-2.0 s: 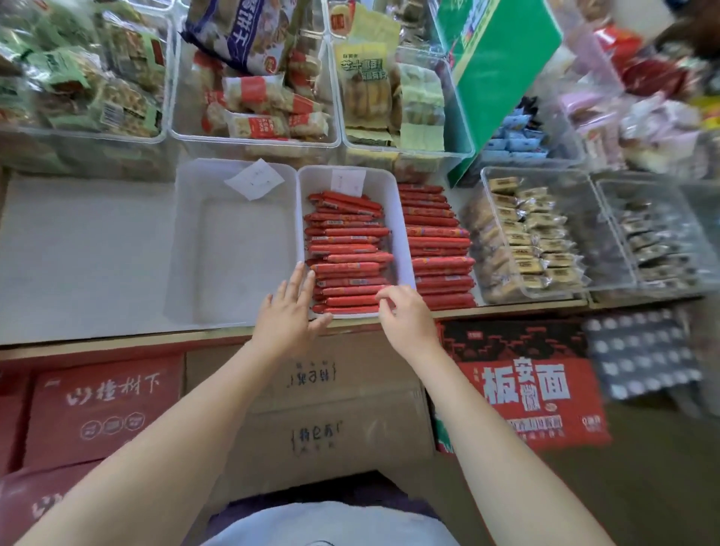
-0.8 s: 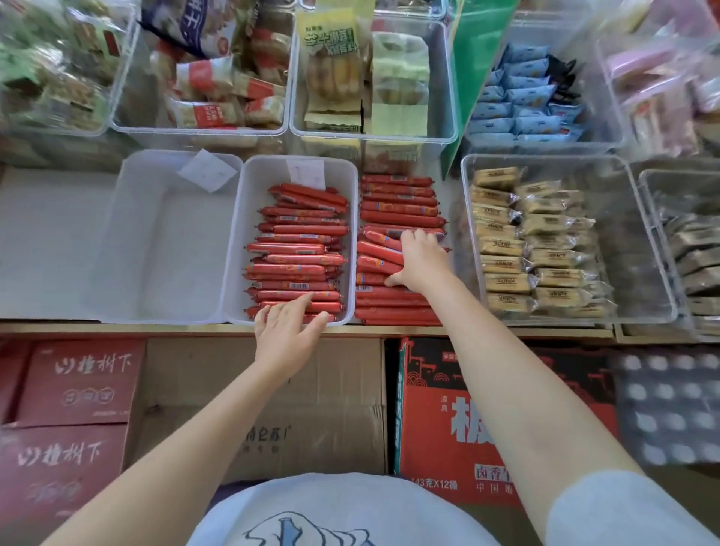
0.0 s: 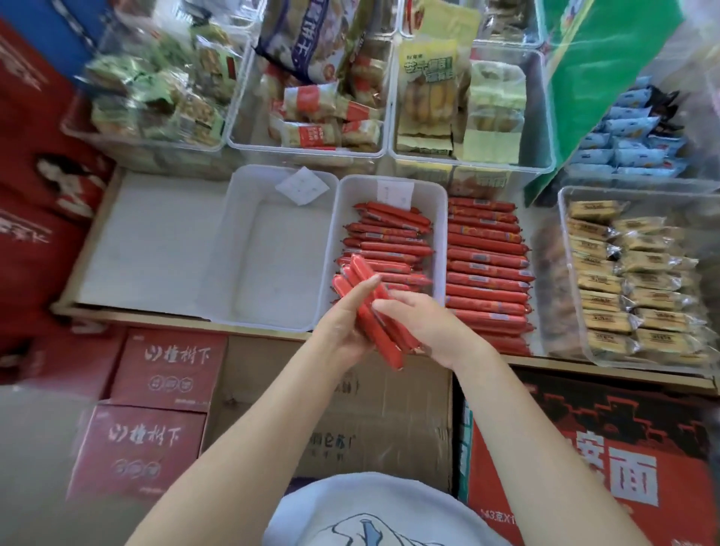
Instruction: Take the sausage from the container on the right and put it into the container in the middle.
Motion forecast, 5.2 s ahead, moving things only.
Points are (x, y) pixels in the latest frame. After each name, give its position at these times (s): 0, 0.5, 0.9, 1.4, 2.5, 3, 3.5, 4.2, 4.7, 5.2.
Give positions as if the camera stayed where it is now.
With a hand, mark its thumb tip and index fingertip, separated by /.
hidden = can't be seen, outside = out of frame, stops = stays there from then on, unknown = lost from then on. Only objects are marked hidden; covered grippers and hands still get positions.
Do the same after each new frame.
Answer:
bunch of red sausages: (375, 312) (278, 260) (269, 290) (274, 288) (274, 288) hidden hidden hidden hidden hidden
bunch of red sausages: hidden hidden hidden (473, 299) (380, 293) (271, 280) (279, 268) stops
left hand: (383, 280)/(394, 290) (289, 260)/(298, 246) (301, 289)/(298, 270) (406, 338)/(391, 310) (381, 284)/(402, 287) (269, 261)/(279, 264) (352, 308)/(343, 290) (403, 338)/(386, 314) (406, 337)/(388, 310) (407, 337)/(386, 304)
right hand: (373, 303)/(366, 312) (406, 281)/(449, 261) (402, 280)/(448, 259) (463, 322)/(478, 290) (380, 318)/(383, 294) (415, 289)/(448, 273) (458, 284)/(462, 275) (472, 350)/(488, 301) (467, 345)/(489, 324) (478, 333)/(484, 323)

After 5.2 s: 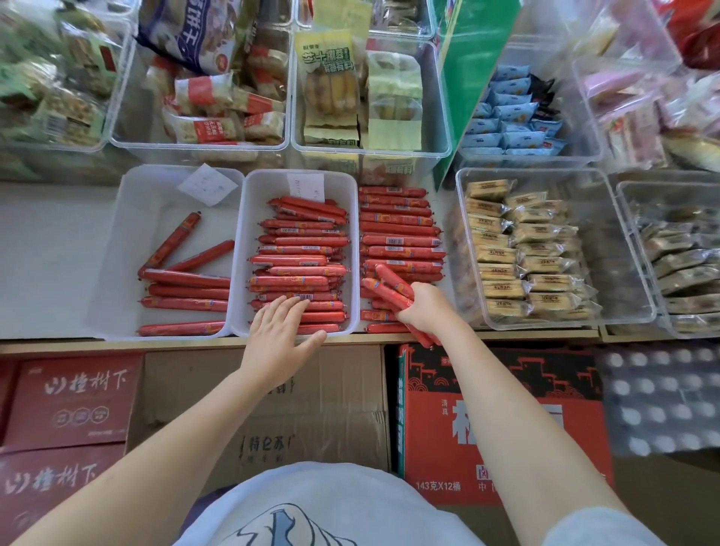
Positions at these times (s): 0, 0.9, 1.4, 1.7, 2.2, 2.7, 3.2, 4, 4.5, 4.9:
bunch of red sausages: (399, 299) (195, 304) (184, 284) (188, 276) (188, 276) (188, 276) (188, 276) hidden hidden hidden
bunch of red sausages: hidden hidden hidden hidden (388, 256) (390, 267) (396, 265) (202, 286) (169, 283) (182, 279)
left hand: (324, 327)/(305, 298) (191, 280)/(196, 283) (185, 290)/(190, 283) (242, 300)/(243, 286) (327, 325)/(312, 299) (326, 325)/(310, 299) (326, 324)/(310, 296) (192, 276)/(208, 272) (191, 294)/(188, 284) (314, 327)/(305, 302)
right hand: (399, 315)/(404, 305) (255, 260)/(240, 262) (326, 278)/(361, 248) (350, 263)/(361, 248) (388, 279)/(403, 232) (396, 283)/(408, 251) (396, 284)/(405, 277) (327, 265)/(338, 241) (315, 280)/(334, 244) (399, 280)/(417, 255)

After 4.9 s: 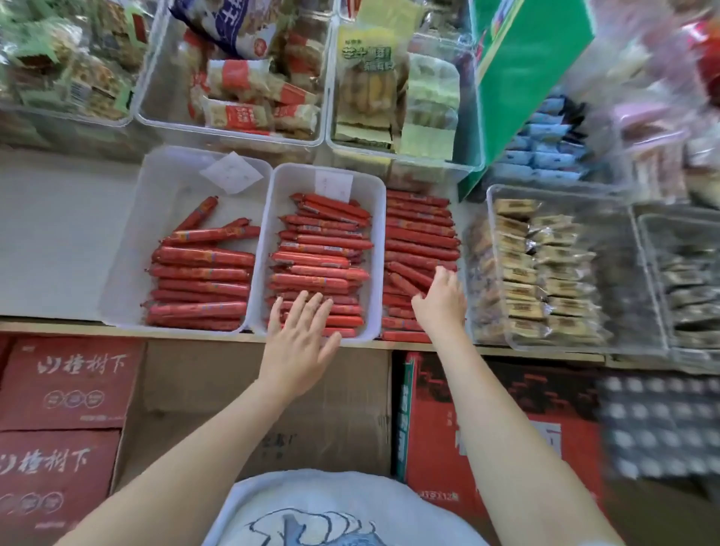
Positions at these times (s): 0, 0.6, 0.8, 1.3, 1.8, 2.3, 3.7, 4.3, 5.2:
bunch of red sausages: (414, 281) (418, 288) (372, 275) (214, 245) (198, 284) (196, 287) (196, 287) (196, 287) hidden
bunch of red sausages: hidden hidden hidden hidden hidden (413, 263) (427, 272) (276, 277) (203, 257)
left hand: (335, 332)/(325, 305) (337, 329)/(328, 300) (343, 297)/(340, 288) (202, 262)/(206, 242) (227, 277)/(212, 250) (347, 329)/(331, 314) (352, 324)/(336, 304) (271, 247)/(275, 248) (219, 277)/(229, 276)
right hand: (421, 291)/(440, 267) (406, 310)/(414, 309) (359, 305)/(369, 289) (364, 293)/(394, 275) (362, 285)/(385, 274) (419, 281)/(437, 254) (416, 283)/(420, 282) (335, 250)/(317, 259) (367, 272)/(390, 261)

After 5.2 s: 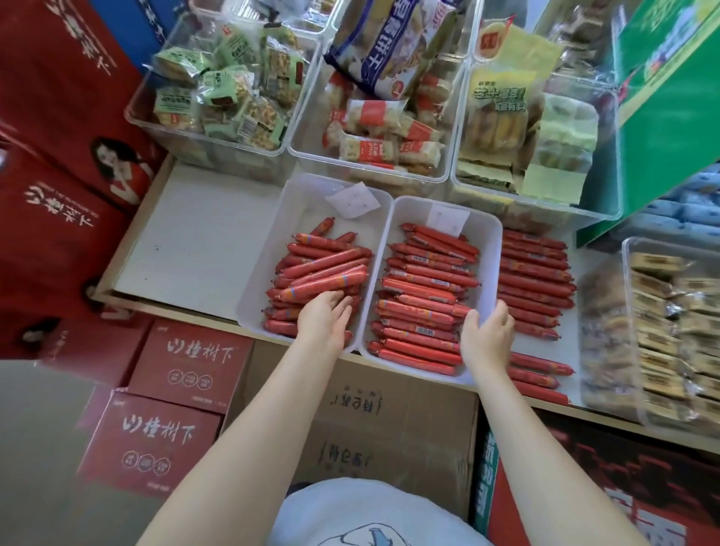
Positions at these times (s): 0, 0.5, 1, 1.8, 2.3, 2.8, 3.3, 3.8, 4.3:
bunch of red sausages: (538, 378) (507, 370) (506, 377) (409, 325) (325, 260) (334, 237) stops
bunch of red sausages: hidden (534, 319) (534, 319) (534, 319) (534, 319) (534, 319) (513, 313) (510, 331) (408, 328)
left hand: (337, 297)/(343, 296) (456, 373)/(433, 342) (459, 375)/(436, 333) (415, 301)/(435, 307) (340, 257)/(341, 255) (436, 346)/(423, 320) (437, 358)/(418, 334) (437, 359)/(419, 334) (423, 302)/(435, 317)
right hand: (476, 311)/(500, 303) (508, 350)/(521, 346) (501, 401)/(518, 367) (459, 295)/(443, 305) (477, 313)/(500, 311) (492, 310)/(486, 312) (501, 332)/(532, 295) (501, 352)/(508, 349) (426, 319)/(421, 312)

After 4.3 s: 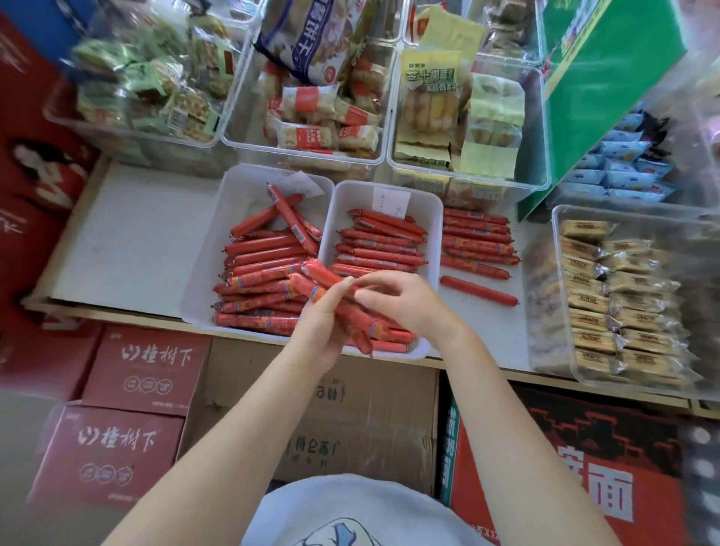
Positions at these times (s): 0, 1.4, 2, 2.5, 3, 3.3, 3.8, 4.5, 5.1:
bunch of red sausages: (343, 306) (260, 253) (260, 253) (260, 253) (260, 253) (260, 253) (260, 253) hidden hidden
bunch of red sausages: (478, 268) (478, 268) (462, 262) (457, 270) (456, 302) (478, 299) (372, 297) (272, 253) (263, 225)
left hand: (356, 279)/(371, 294) (364, 295)/(354, 265) (384, 329)/(369, 306) (383, 329)/(369, 309) (388, 326)/(371, 301) (378, 316)/(373, 298) (385, 271)/(398, 279) (268, 244)/(281, 244) (317, 257)/(306, 225)
right hand: (358, 294)/(354, 289) (423, 277)/(430, 285) (480, 280)/(476, 253) (452, 298)/(484, 266) (456, 325)/(466, 319) (460, 302)/(474, 298) (376, 290)/(370, 268) (421, 288)/(439, 284) (422, 288)/(436, 288)

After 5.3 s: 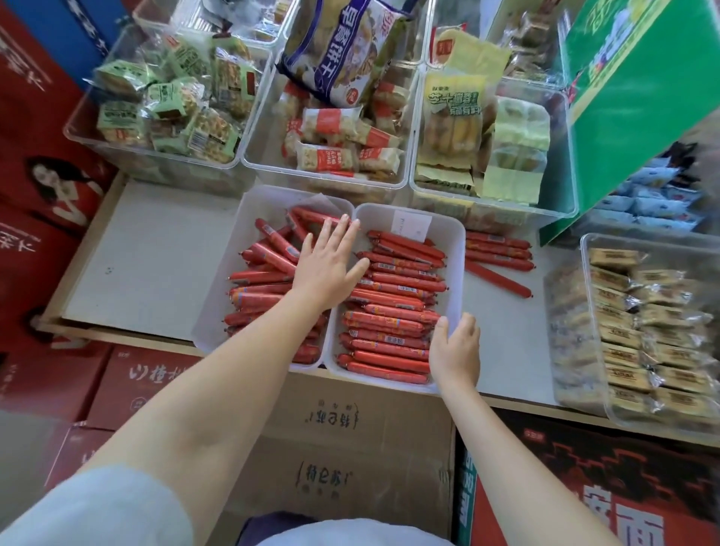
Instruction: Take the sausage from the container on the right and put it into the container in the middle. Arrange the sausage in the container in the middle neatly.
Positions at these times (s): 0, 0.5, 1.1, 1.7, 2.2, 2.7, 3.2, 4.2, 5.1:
bunch of red sausages: (497, 254) (497, 254) (492, 250) (477, 256) (483, 321) (468, 334) (444, 342) (273, 305) (275, 314)
left hand: (364, 257)/(355, 220) (363, 272)/(344, 240) (399, 348)/(385, 319) (398, 347)/(385, 321) (401, 348)/(386, 324) (399, 349)/(386, 321) (421, 322)/(420, 321) (306, 337)/(300, 294) (258, 349)/(252, 311)
right hand: (446, 319)/(459, 317) (443, 316)/(455, 315) (474, 282)/(508, 247) (474, 290)/(498, 243) (463, 326)/(490, 319) (466, 357)/(477, 343) (425, 330)/(430, 319) (442, 322)/(461, 329) (408, 323)/(422, 308)

